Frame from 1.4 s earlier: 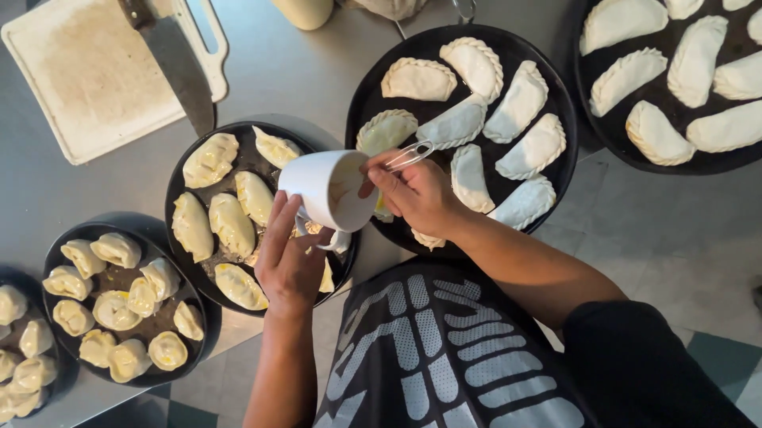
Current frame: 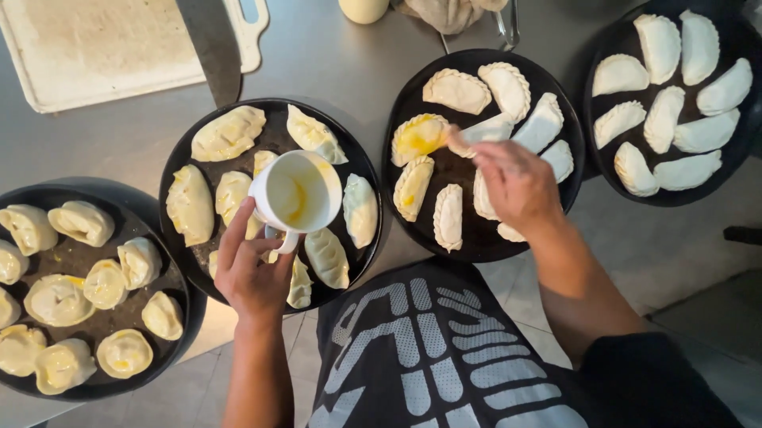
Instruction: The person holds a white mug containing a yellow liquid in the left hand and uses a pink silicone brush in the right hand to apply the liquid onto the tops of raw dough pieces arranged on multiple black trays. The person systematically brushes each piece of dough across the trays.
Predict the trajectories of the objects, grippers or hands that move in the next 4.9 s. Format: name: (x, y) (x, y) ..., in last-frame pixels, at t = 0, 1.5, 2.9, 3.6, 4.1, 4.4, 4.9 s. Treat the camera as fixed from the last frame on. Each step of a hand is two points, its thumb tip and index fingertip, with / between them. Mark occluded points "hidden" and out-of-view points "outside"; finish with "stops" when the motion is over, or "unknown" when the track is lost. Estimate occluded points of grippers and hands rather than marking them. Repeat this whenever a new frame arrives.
white mug: (296, 194) (319, 196) (338, 196) (373, 186) (413, 145) (408, 135) (365, 173)
pink silicone brush: (482, 151) (491, 129) (488, 132) (427, 196) (442, 142) (547, 77) (516, 96)
left hand: (296, 223)/(275, 244) (313, 225)/(298, 247) (332, 226)/(317, 246) (372, 214)/(354, 233) (398, 174)/(388, 190) (398, 166)/(384, 179) (363, 206)/(347, 223)
right hand: (480, 158)/(475, 156) (500, 136)/(489, 142) (494, 137)/(490, 130) (421, 199)/(410, 186) (472, 127)/(454, 127) (573, 71)/(556, 72) (517, 105)/(500, 109)

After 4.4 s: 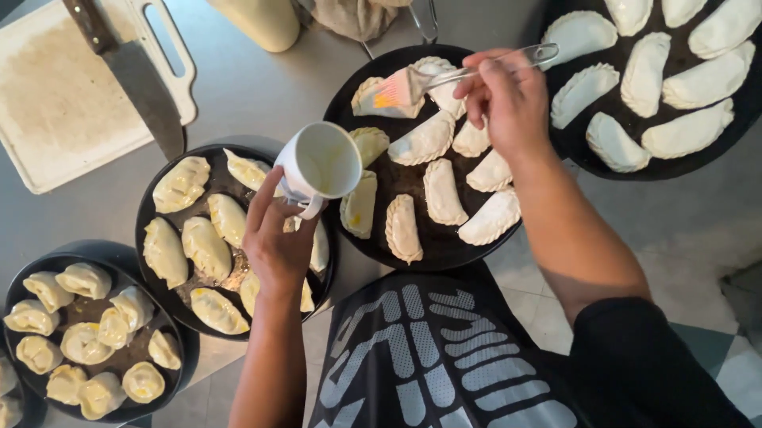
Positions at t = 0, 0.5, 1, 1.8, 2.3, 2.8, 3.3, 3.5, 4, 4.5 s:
white mug: (319, 164) (287, 207) (293, 221) (288, 236) (279, 244) stops
pink silicone brush: (458, 75) (429, 101) (404, 76) (410, 82) (385, 92) (414, 83) (438, 94) (436, 96) (440, 80) (390, 81)
left hand: (318, 196)/(298, 214) (293, 238)/(272, 260) (300, 252)/(282, 271) (292, 266)/(279, 288) (288, 276)/(273, 296) (287, 273)/(271, 293) (283, 275)/(271, 293) stops
right hand: (484, 63)/(467, 68) (429, 112)/(419, 116) (402, 84)/(403, 91) (405, 87)/(413, 95) (363, 115)/(391, 105) (411, 83)/(416, 84) (452, 103)/(439, 100) (446, 104)/(433, 104) (446, 79)/(445, 85) (388, 89)/(390, 87)

